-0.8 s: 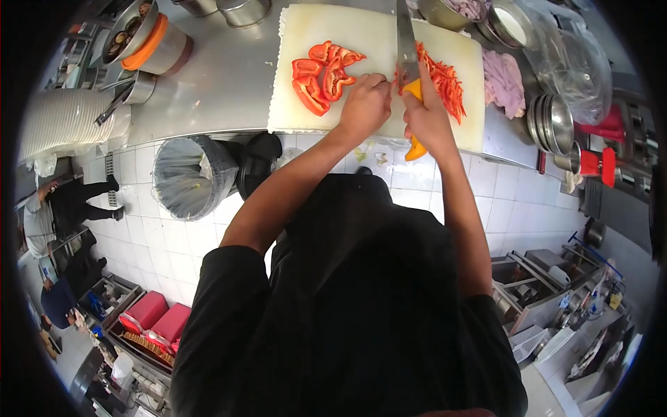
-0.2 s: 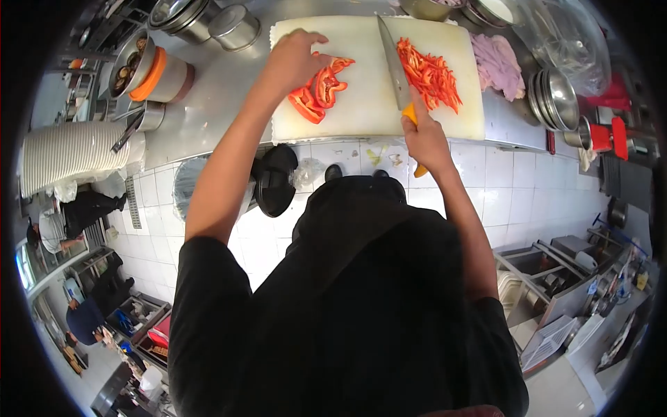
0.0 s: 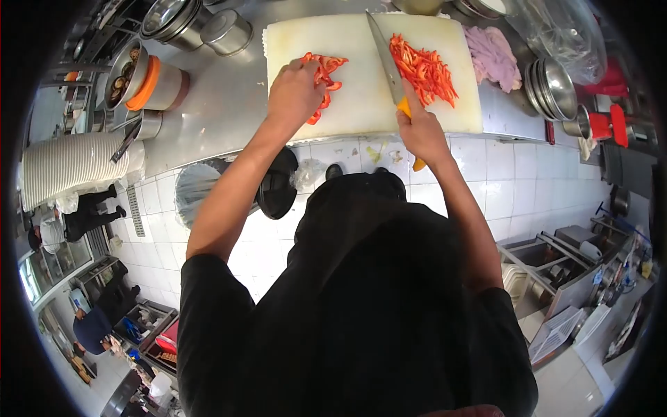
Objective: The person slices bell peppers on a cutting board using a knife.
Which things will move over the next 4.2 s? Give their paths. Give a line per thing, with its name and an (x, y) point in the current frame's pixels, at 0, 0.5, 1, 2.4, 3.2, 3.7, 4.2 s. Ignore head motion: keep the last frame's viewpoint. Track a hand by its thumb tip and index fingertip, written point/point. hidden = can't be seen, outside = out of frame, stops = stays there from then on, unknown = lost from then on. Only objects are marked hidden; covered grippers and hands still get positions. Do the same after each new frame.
red bell pepper piece: (328, 87) (340, 82) (362, 92) (371, 89) stops
large empty steel bowl: hidden hidden hidden (215, 81) (209, 84) (183, 114) (183, 127)
left hand: (324, 83)/(317, 65) (332, 79)/(333, 63) (360, 83)/(350, 72) (364, 92)/(370, 84) (189, 120)/(196, 119) (170, 154)/(171, 161) (170, 170)/(169, 179)

